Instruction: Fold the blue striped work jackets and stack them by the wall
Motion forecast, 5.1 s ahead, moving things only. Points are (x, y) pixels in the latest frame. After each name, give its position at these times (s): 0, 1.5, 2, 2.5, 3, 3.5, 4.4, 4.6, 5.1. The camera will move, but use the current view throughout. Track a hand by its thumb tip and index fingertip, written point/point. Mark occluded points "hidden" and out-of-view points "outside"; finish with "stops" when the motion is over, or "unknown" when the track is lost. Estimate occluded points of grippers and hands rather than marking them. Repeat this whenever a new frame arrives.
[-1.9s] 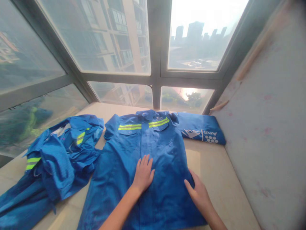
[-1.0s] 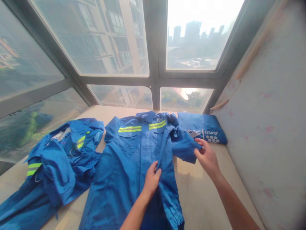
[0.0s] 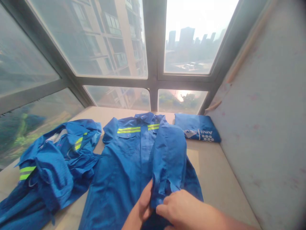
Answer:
blue striped work jacket: (143, 165) (145, 165) (146, 158) (146, 154) (147, 153) (146, 157) (143, 172) (144, 174) (143, 176)
left hand: (159, 177)/(167, 179) (180, 216)/outside (159, 129)/(156, 129) (158, 117)/(158, 118) (158, 122)/(156, 119) (180, 151)/(182, 140) (173, 198)/(176, 181) (181, 215)/(185, 194) (185, 225)/(187, 200)
right hand: (162, 224)/(156, 218) (198, 182)/(195, 179) (183, 141)/(181, 139) (179, 136)/(176, 135) (185, 141)/(185, 140) (192, 172)/(192, 163) (198, 204)/(197, 206) (189, 180)/(182, 173) (177, 151)/(175, 145)

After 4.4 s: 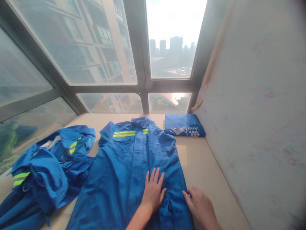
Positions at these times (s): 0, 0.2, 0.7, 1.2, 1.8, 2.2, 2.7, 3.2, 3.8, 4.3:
blue striped work jacket: (136, 169) (137, 171) (135, 173) (139, 170) (142, 172) (142, 167) (144, 161) (144, 163) (146, 171) (149, 172)
crumpled blue striped work jacket: (50, 171) (50, 171) (50, 171) (50, 171) (40, 179) (37, 181) stops
left hand: (164, 190)/(166, 174) (171, 204)/(173, 185) (174, 211)/(175, 189) (139, 190)/(143, 183) (71, 195)/(73, 186) (95, 168)/(96, 168) (105, 137)/(107, 139) (89, 128)/(87, 127) (115, 166)/(113, 157) (120, 145)/(117, 143)
right hand: (186, 192)/(186, 195) (177, 171)/(171, 166) (167, 148)/(166, 143) (164, 165)/(162, 159) (166, 163)/(163, 157) (167, 162)/(164, 156) stops

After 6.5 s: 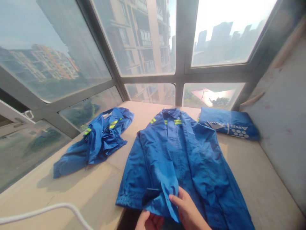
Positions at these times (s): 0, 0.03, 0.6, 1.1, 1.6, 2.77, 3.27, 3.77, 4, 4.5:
blue striped work jacket: (179, 160) (180, 160) (176, 162) (170, 161) (174, 161) (171, 156) (174, 146) (171, 145) (172, 147) (171, 151)
left hand: (152, 205)/(154, 206) (152, 205)/(154, 206) (161, 208)/(163, 195) (116, 163)/(115, 153) (124, 194)/(123, 191) (135, 138)/(132, 138) (139, 130)/(139, 131) (137, 133)/(135, 131) (138, 131)/(137, 129) (129, 145)/(127, 141)
right hand: (169, 196)/(165, 190) (169, 196)/(165, 190) (174, 194)/(172, 192) (139, 163)/(139, 161) (138, 203)/(140, 196) (170, 149)/(168, 140) (159, 119)/(162, 114) unknown

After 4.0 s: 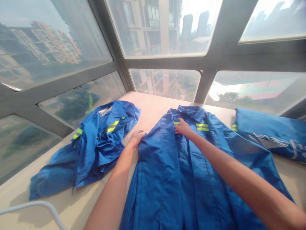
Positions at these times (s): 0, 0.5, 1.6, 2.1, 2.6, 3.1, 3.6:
blue striped work jacket: (196, 166) (204, 184) (209, 202) (201, 178) (196, 169) (191, 168) (187, 161)
left hand: (146, 135)/(145, 131) (133, 160)/(130, 151) (129, 213)/(134, 200) (155, 140)/(156, 134) (164, 140)/(164, 131) (166, 142)/(165, 135) (185, 119)/(185, 114)
right hand: (173, 124)/(174, 120) outside/(174, 210) outside outside (191, 216)/(181, 197) (220, 169)/(219, 157) (222, 170)/(220, 157)

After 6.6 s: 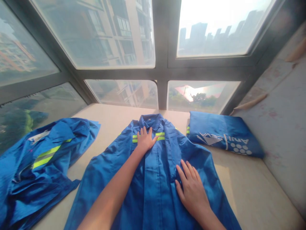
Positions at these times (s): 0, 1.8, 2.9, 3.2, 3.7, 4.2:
blue striped work jacket: (152, 172) hidden (153, 208) outside (147, 220) (147, 220)
right hand: (178, 180)/(176, 166) (178, 181)/(176, 166) (178, 179)/(177, 166) (177, 179)/(177, 166) (173, 170)/(173, 159) outside/(229, 216)

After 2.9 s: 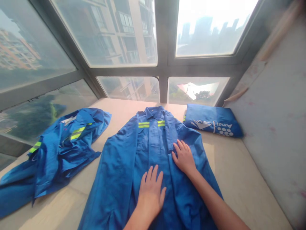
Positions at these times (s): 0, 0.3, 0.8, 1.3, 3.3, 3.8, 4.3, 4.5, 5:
blue striped work jacket: (154, 163) (154, 175) (150, 168) (150, 168) (139, 165) (136, 164) (135, 163) (135, 161) (137, 160)
left hand: (164, 187)/(165, 171) (162, 194)/(163, 175) (156, 181)/(157, 166) (158, 176)/(159, 166) outside/(172, 216) (150, 227)/(148, 203) (151, 207)/(153, 197) (156, 195)/(161, 177) (162, 198)/(163, 177)
right hand: (174, 152)/(174, 144) (173, 152)/(174, 144) (170, 146)/(170, 139) (210, 186)/(208, 173) (169, 121)/(172, 119) (161, 135)/(156, 129) (157, 135)/(154, 130) (162, 128)/(160, 123) (158, 124)/(159, 120)

